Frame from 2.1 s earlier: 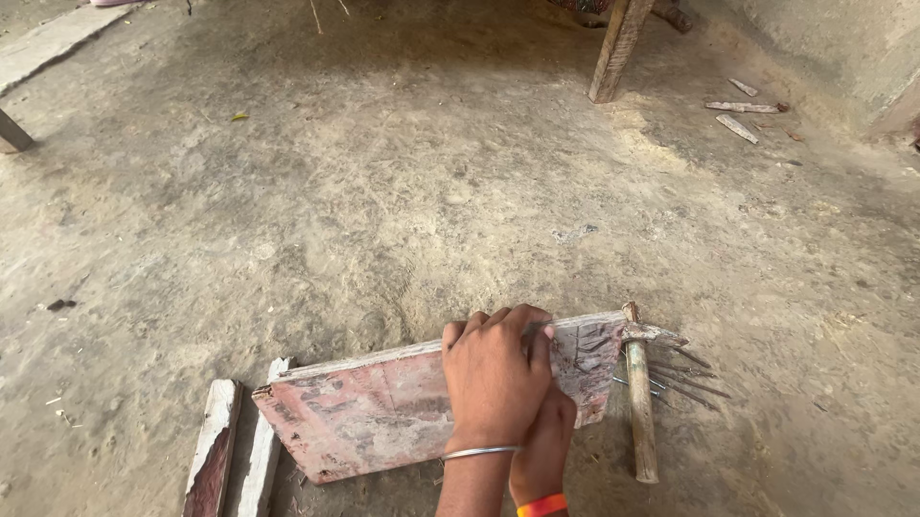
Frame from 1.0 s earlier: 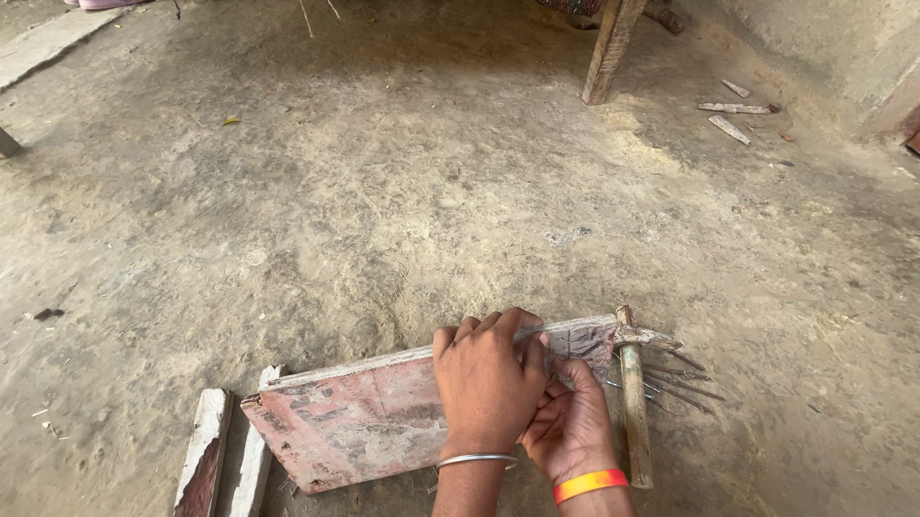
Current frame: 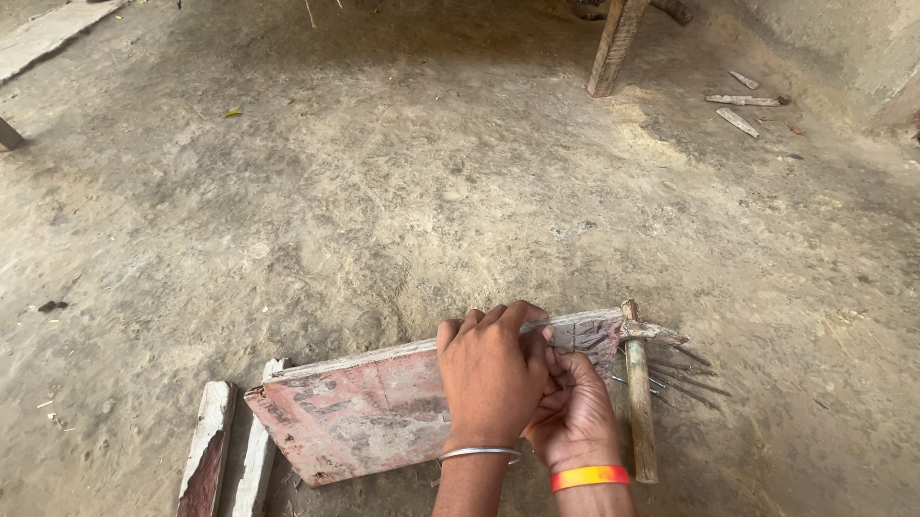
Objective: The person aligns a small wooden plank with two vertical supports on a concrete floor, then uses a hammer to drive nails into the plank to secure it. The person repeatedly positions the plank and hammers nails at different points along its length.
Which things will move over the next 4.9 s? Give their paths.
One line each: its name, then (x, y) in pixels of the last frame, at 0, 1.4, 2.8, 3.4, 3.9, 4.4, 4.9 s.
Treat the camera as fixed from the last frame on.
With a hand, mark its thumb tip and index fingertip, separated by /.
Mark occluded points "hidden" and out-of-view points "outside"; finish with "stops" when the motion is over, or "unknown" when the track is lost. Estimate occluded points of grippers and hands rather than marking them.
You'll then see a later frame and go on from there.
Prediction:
left hand: (546, 331)/(531, 324) (559, 340)/(532, 328) (548, 340)/(537, 329) (545, 339)/(536, 327) (543, 337)/(532, 329) (533, 342)/(538, 326) (465, 347)/(478, 321)
right hand: (557, 355)/(556, 356) (563, 371)/(553, 360) (575, 352)/(569, 366) (589, 340)/(583, 354) (580, 337)/(573, 355) (560, 351)/(555, 358) (533, 350)/(551, 322)

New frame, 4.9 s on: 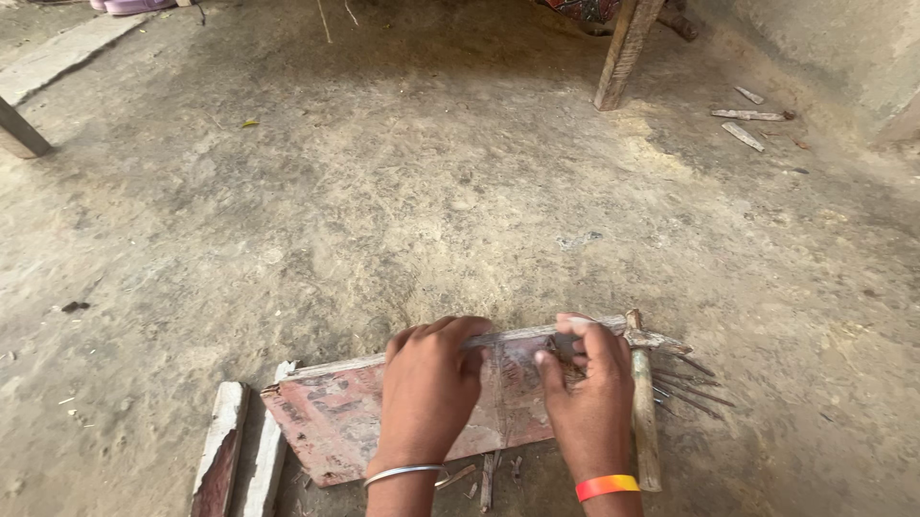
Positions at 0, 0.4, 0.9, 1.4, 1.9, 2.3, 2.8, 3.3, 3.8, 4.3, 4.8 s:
left hand: (474, 352)/(487, 327) (463, 363)/(473, 334) (463, 363)/(476, 338) (384, 362)/(299, 328) (284, 399)/(293, 392) (277, 424)/(287, 403) (310, 430)/(305, 416) (284, 437)/(306, 418) (292, 435)/(307, 422) (293, 431)/(314, 433) (261, 430)/(288, 432)
right hand: (541, 357)/(558, 330) (559, 348)/(567, 346) (514, 358)/(518, 341) (496, 346)/(504, 336) (478, 342)/(506, 337) (429, 360)/(449, 344) (438, 386)/(441, 338) (453, 382)/(443, 347) stops

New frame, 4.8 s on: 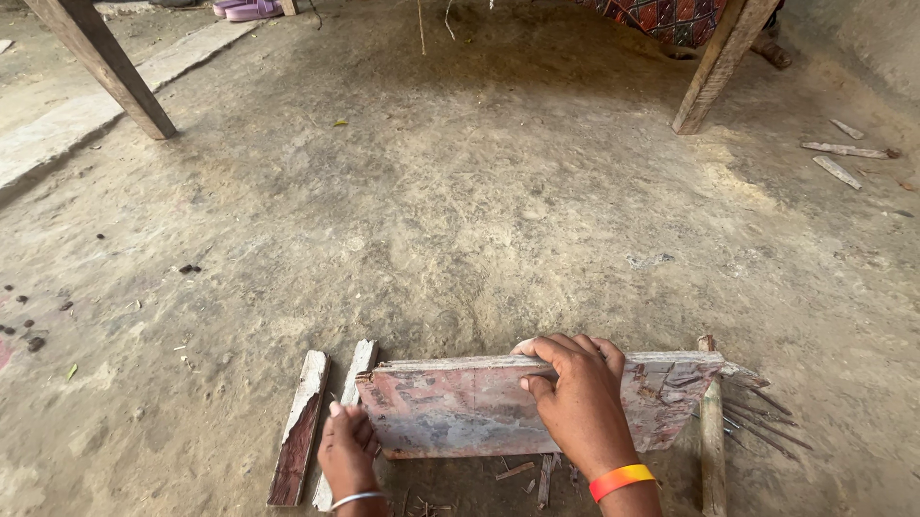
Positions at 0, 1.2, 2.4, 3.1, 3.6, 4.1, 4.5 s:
pink wooden plank: (535, 406) (536, 412) (541, 401) (538, 410) (522, 394) (514, 398) (518, 383)
small pile of wood scraps: (538, 478) (538, 478) (538, 478) (538, 478) (538, 478) (538, 478) (482, 501)
left hand: (336, 406)/(358, 412) (357, 369)/(378, 365) (335, 384)/(390, 390) (476, 403)/(484, 410) (464, 416)/(463, 410) (444, 401)/(455, 411) (455, 377)/(463, 369)
right hand: (525, 382)/(520, 352) (528, 387)/(520, 350) (549, 422)/(525, 403) (546, 444)/(530, 424) (544, 464)/(526, 431) (665, 445)/(685, 452) (536, 440)/(549, 438)

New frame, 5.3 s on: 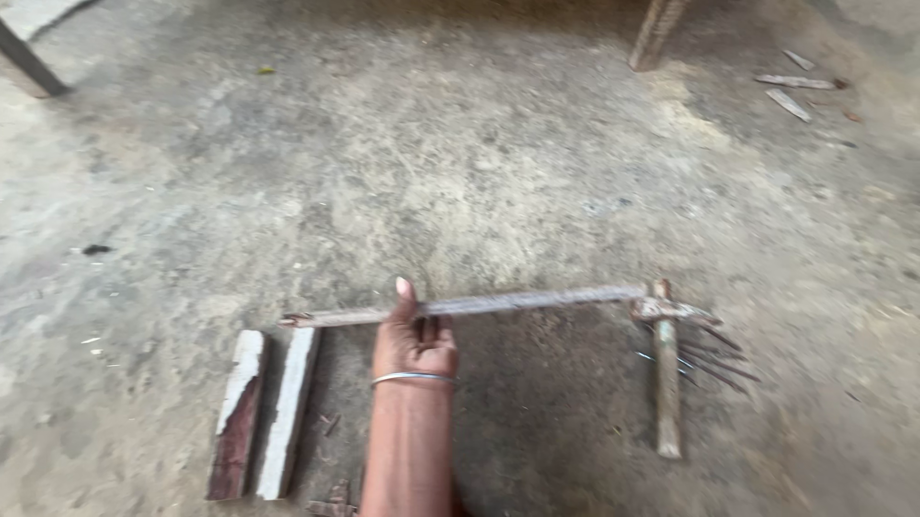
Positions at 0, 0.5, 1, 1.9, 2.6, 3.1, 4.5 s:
pink wooden plank: (467, 304) (441, 305) (433, 307) (468, 311) (460, 314) (449, 320) (464, 357)
small pile of wood scraps: (338, 497) (357, 477) (372, 462) (380, 452) (369, 489) (367, 484) (326, 469)
left hand: (399, 281)/(409, 290) (397, 292)/(403, 308) (400, 298)/(377, 318) (425, 315)/(401, 378) (421, 313)/(385, 344) (417, 326)/(386, 333) (418, 385)/(427, 392)
right hand: (442, 431)/(466, 394) (387, 473)/(404, 423) (378, 475)/(398, 421) (408, 459)/(393, 439) (385, 504)/(395, 508) outside (532, 399)/(509, 385)

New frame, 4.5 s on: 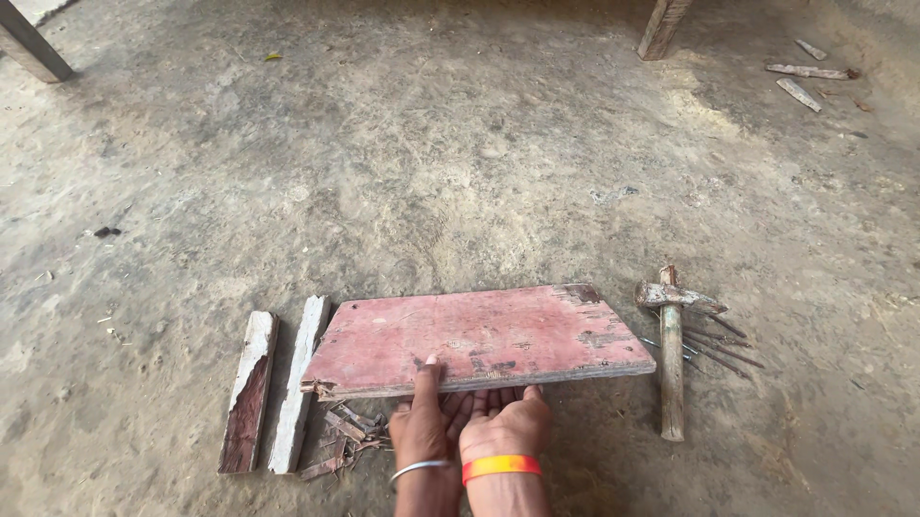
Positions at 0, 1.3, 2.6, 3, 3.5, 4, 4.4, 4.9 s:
pink wooden plank: (474, 340) (476, 361) stops
left hand: (431, 364)/(439, 373) (413, 369)/(386, 379) (449, 353)/(425, 314) (447, 354)/(426, 310) (452, 358)/(421, 310) (403, 354)/(360, 316) (379, 363)/(350, 327) (324, 396)/(331, 330)
right hand: (541, 380)/(518, 368) (544, 331)/(566, 311) (491, 360)/(502, 316) (493, 362)/(506, 314) (495, 364)/(506, 321) (560, 335)/(581, 303) (556, 341)/(581, 304) (496, 381)/(499, 331)

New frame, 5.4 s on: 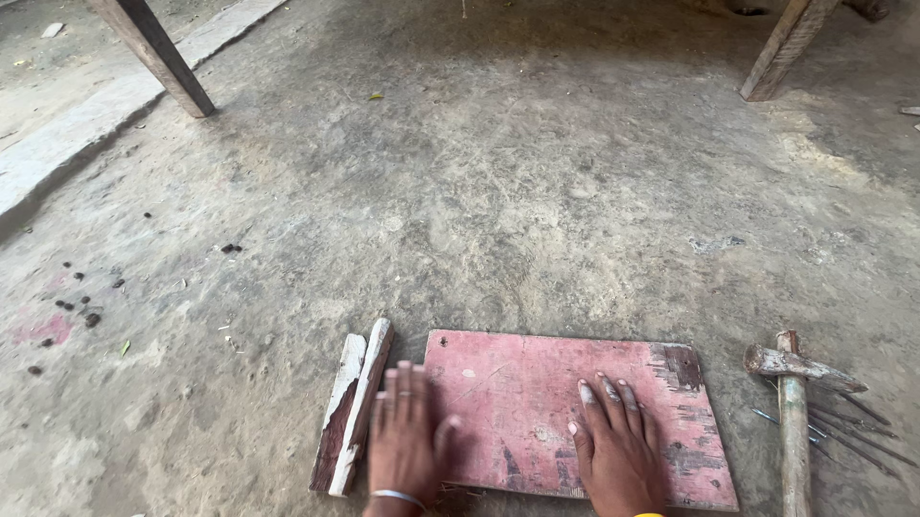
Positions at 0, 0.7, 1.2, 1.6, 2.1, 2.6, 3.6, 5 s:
white wooden strip: (361, 406) (370, 378) (370, 378) (370, 378) (370, 378) (370, 378) (370, 378) (377, 338)
left hand: (455, 412)/(422, 365) (416, 409)/(411, 381) (523, 396)/(502, 343) (484, 356)/(442, 317) (483, 367)/(447, 330) (480, 370)/(446, 330) (466, 366)/(425, 331) (404, 366)/(387, 337)
right hand: (577, 426)/(587, 379) (577, 421)/(589, 374) (576, 423)/(588, 377) (575, 423)/(585, 378) (573, 421)/(585, 380) (634, 390)/(670, 347) (647, 384)/(692, 355) (630, 396)/(663, 364)

